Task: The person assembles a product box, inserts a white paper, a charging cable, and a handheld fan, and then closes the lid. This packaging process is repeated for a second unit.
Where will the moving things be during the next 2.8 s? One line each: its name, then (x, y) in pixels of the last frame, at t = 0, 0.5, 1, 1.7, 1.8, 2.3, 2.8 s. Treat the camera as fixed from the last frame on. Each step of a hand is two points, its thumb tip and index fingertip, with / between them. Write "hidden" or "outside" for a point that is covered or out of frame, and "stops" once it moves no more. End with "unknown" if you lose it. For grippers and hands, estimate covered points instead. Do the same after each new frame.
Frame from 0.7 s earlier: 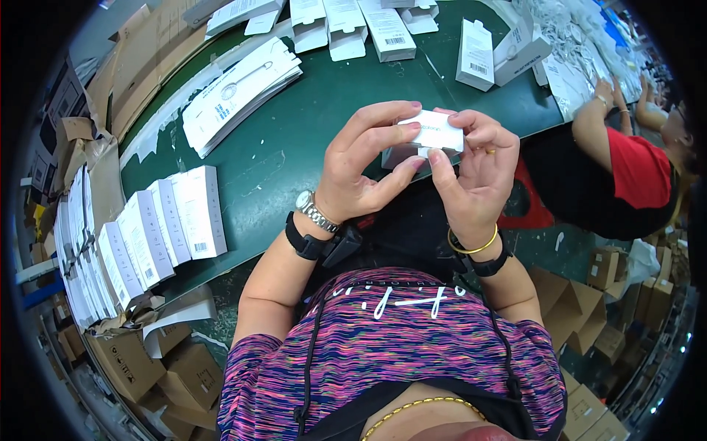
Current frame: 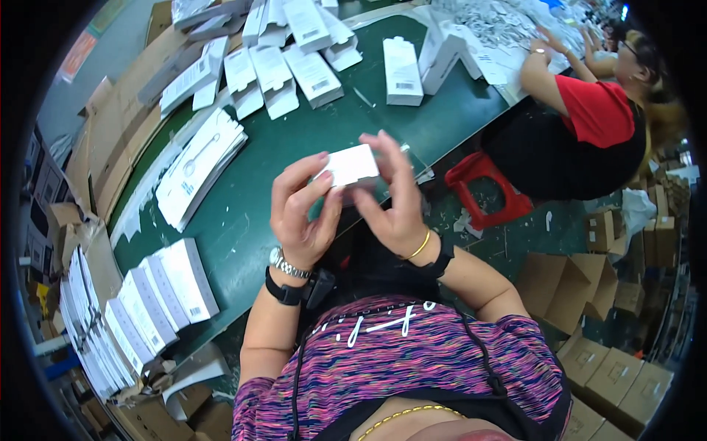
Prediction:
closed white product box: (351, 171) (474, 123) (484, 74) (508, 78) (491, 95) (175, 265) (174, 280)
left hand: (346, 188)/(334, 176) (354, 195)/(349, 182) (335, 217)/(333, 211) (343, 217)/(337, 202) (354, 216)/(339, 189) (181, 280)/(165, 271) (243, 236)/(232, 221)
right hand: (348, 196)/(376, 146) (446, 149)/(486, 125) (406, 97)/(430, 100) (504, 107)/(504, 99) (481, 128)/(496, 107) (371, 155)/(376, 119) (412, 89)/(443, 90)

